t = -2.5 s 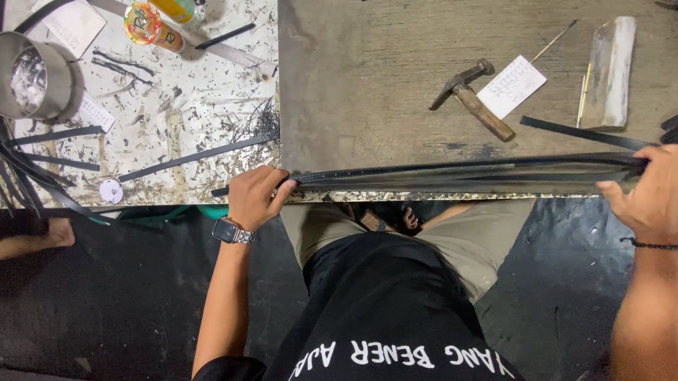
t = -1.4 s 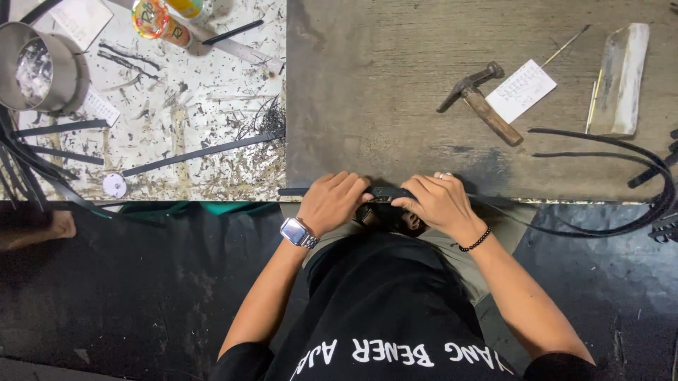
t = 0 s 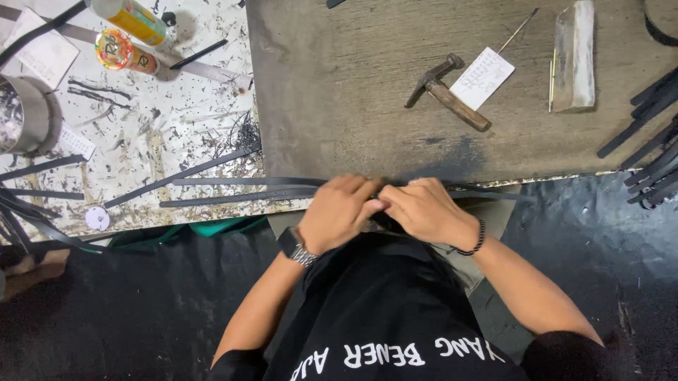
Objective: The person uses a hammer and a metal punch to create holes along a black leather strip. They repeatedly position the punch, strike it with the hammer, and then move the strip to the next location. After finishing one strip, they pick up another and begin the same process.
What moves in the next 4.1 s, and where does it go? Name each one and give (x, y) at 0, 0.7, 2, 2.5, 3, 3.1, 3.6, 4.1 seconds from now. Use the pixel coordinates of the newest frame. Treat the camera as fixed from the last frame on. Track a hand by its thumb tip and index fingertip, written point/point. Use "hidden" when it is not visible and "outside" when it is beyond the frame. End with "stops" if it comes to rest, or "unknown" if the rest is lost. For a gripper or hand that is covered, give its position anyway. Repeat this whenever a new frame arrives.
long black leather strips, stacked pair: (390, 194) (386, 180) (449, 146) (489, 139) (509, 130) (504, 130) (483, 143) (481, 143)
left hand: (379, 200)/(373, 186) (267, 175)/(248, 195) (438, 157)/(436, 142) (387, 162)/(385, 149) (375, 160)/(378, 150) (373, 160)/(378, 150) (346, 165)/(344, 157) (335, 165)/(337, 159)
right hand: (385, 196)/(394, 206) (504, 167)/(525, 186) (448, 151)/(441, 135) (533, 141)/(503, 131) (469, 153)/(462, 144) (440, 157)/(432, 148) (434, 151)/(418, 151) (429, 150)/(415, 149)

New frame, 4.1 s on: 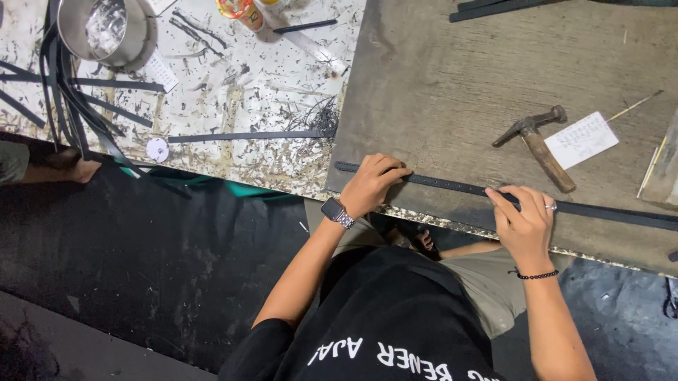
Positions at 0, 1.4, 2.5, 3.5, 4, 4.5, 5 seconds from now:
long black leather strips, stacked pair: (564, 207) (566, 205) (559, 207) (610, 214) (640, 220) (636, 218) (643, 214)
thin yellow marking stick: (649, 169) (649, 169) (649, 169) (649, 169) (649, 169) (652, 164) (627, 164)
thin pale silver stick: hidden hidden hidden hidden (647, 161) (631, 166) (626, 165)
left hand: (401, 177)/(406, 172) (399, 177)/(405, 173) (392, 178)/(393, 172) (398, 180)/(401, 173) (393, 180)/(394, 173) stops
right hand: (501, 194)/(488, 189) (453, 190)/(445, 184) (452, 188)/(443, 186) (614, 189)/(615, 185) (617, 192)/(639, 186) (621, 186)/(639, 183) (618, 181)/(617, 188)

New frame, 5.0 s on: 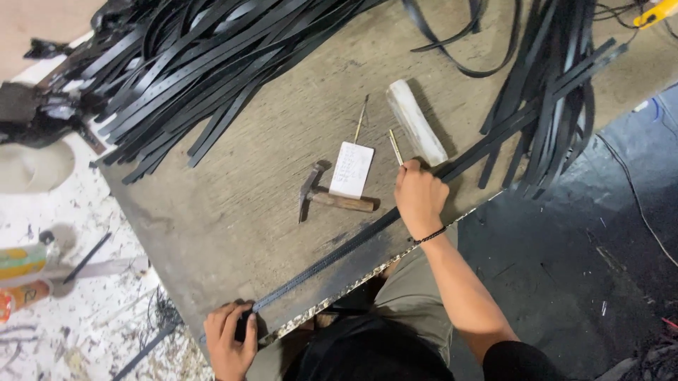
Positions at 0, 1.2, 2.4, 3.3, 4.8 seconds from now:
long black leather strips, stacked pair: (436, 178) (327, 267) (320, 274) (327, 271) (341, 256)
thin yellow marking stick: (398, 152) (260, 309) (251, 316) (261, 307) (284, 292)
left hand: (252, 315)/(249, 308) (242, 317)/(237, 311) (239, 320)/(234, 316) (240, 320)/(236, 313) (263, 307)/(252, 298)
right hand: (403, 169)/(409, 171) (248, 313)/(244, 316) (238, 317)/(235, 324) (251, 310)/(247, 314) (271, 297)/(266, 301)

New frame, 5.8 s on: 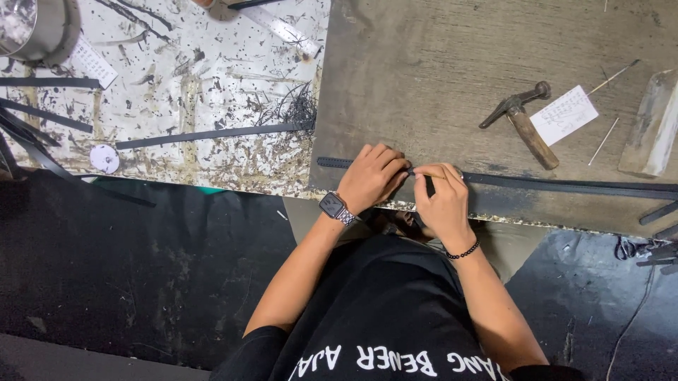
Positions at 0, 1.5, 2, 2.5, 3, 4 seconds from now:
long black leather strips, stacked pair: (538, 184) (548, 186) (552, 187) (554, 188) (558, 188) (562, 187)
thin yellow marking stick: (435, 176) (464, 181) (478, 182) (479, 178) (489, 184) (502, 186)
right hand: (419, 173)/(414, 173) (446, 175)/(441, 176) (459, 178)/(455, 177) (462, 177)/(456, 179) (471, 179)/(466, 181) (483, 181)/(479, 182)

